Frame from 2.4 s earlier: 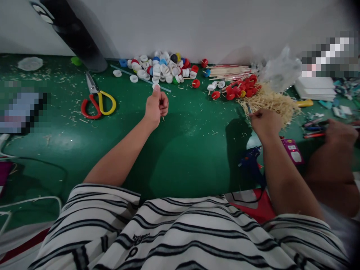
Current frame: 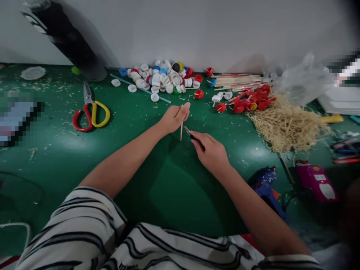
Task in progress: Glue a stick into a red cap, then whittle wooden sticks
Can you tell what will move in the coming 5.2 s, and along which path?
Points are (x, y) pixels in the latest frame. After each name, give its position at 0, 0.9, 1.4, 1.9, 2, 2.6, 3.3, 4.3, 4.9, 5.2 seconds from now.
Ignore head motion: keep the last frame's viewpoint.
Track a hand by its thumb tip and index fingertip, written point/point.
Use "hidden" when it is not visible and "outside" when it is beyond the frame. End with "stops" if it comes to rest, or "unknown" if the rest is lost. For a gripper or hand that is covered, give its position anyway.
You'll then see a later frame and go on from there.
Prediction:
slim craft knife: (195, 139) (186, 142) (186, 144) (189, 137) (187, 137) (187, 138) (187, 143) (187, 136) (188, 139) (188, 140)
right hand: (194, 141)/(188, 133) (190, 145)/(185, 143) (191, 148)/(185, 146) (193, 142)/(186, 134) (192, 142)/(186, 135) (193, 143)/(186, 136) (192, 148)/(185, 143) (193, 142)/(186, 136) stops

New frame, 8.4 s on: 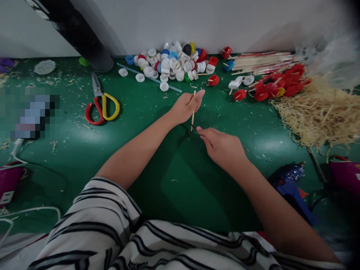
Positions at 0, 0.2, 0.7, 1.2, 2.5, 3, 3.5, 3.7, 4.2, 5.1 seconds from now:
slim craft knife: (198, 132) (199, 134) (196, 129) (198, 134) (196, 135) (201, 131) (201, 134) (203, 137) (204, 142) (207, 138)
left hand: (207, 86)/(194, 112) (207, 86)/(194, 112) (207, 86)/(194, 112) (207, 87)/(194, 112) (205, 87)/(193, 112) (203, 87)/(194, 113) (206, 88)/(195, 113) (207, 90)/(196, 114) (200, 83)/(193, 108) (211, 96)/(196, 114)
right hand: (204, 136)/(196, 130) (205, 139)/(197, 132) (203, 133)/(195, 126) (204, 139)/(196, 132) (203, 138)/(195, 134) (206, 135)/(199, 130) (206, 137)/(197, 132) (207, 139)/(198, 135) (211, 144)/(202, 140) (213, 142)/(203, 137)

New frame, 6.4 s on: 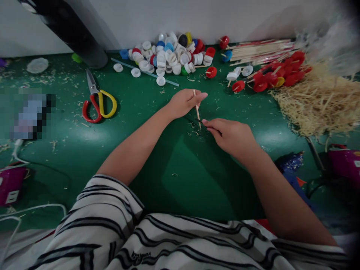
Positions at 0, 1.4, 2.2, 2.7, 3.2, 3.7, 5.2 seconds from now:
left hand: (212, 92)/(195, 108) (209, 86)/(192, 106) (208, 86)/(192, 106) (210, 86)/(192, 106) (208, 86)/(192, 106) (208, 86)/(193, 106) (205, 86)/(194, 106)

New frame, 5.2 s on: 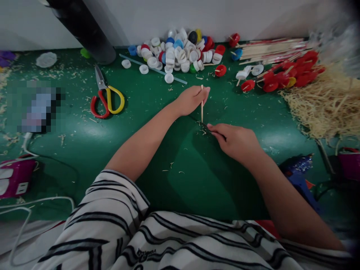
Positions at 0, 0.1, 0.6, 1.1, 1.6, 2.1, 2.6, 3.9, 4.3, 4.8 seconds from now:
slim craft knife: (213, 130) (214, 131) (210, 125) (209, 122) (211, 127) (215, 132) (210, 126) (211, 124) (211, 125) (214, 131)
right hand: (214, 132)/(207, 127) (215, 133)/(207, 128) (212, 127)/(205, 123) (213, 125)/(205, 120) (214, 129)/(205, 125) (217, 133)/(208, 129) (212, 127)/(204, 123) (215, 126)/(207, 122) (215, 127)/(206, 123) (218, 132)/(209, 129)

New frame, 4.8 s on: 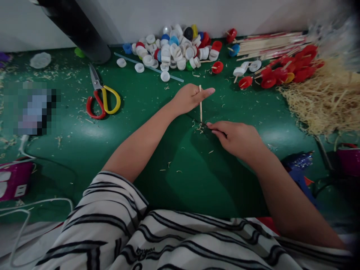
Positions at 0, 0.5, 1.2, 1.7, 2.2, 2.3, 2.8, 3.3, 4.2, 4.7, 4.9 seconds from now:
short wooden stick: (201, 104) (201, 105) (204, 90) (200, 103) (204, 107) (204, 108) (197, 98) (191, 93) (195, 98) (191, 88) (186, 89)
slim craft knife: (212, 129) (213, 130) (211, 129) (219, 128) (220, 129) (221, 128) (218, 135) (161, 158) (213, 142) (182, 139) (160, 141)
left hand: (215, 86)/(196, 104) (217, 86)/(194, 104) (221, 71)/(193, 96) (217, 84)/(191, 106) (220, 89)/(194, 110) (220, 90)/(194, 109) (210, 72)/(192, 101) (190, 56)/(185, 92) (206, 77)/(190, 97) (186, 51)/(183, 87) (183, 51)/(180, 86)
right hand: (215, 130)/(207, 127) (215, 131)/(207, 128) (215, 132)/(207, 128) (219, 130)/(213, 126) (220, 129)/(213, 125) (221, 129)/(214, 123) (216, 139)/(211, 135) (168, 164)/(166, 165) (216, 144)/(212, 146) (186, 140)/(187, 141) (166, 145)/(167, 146)

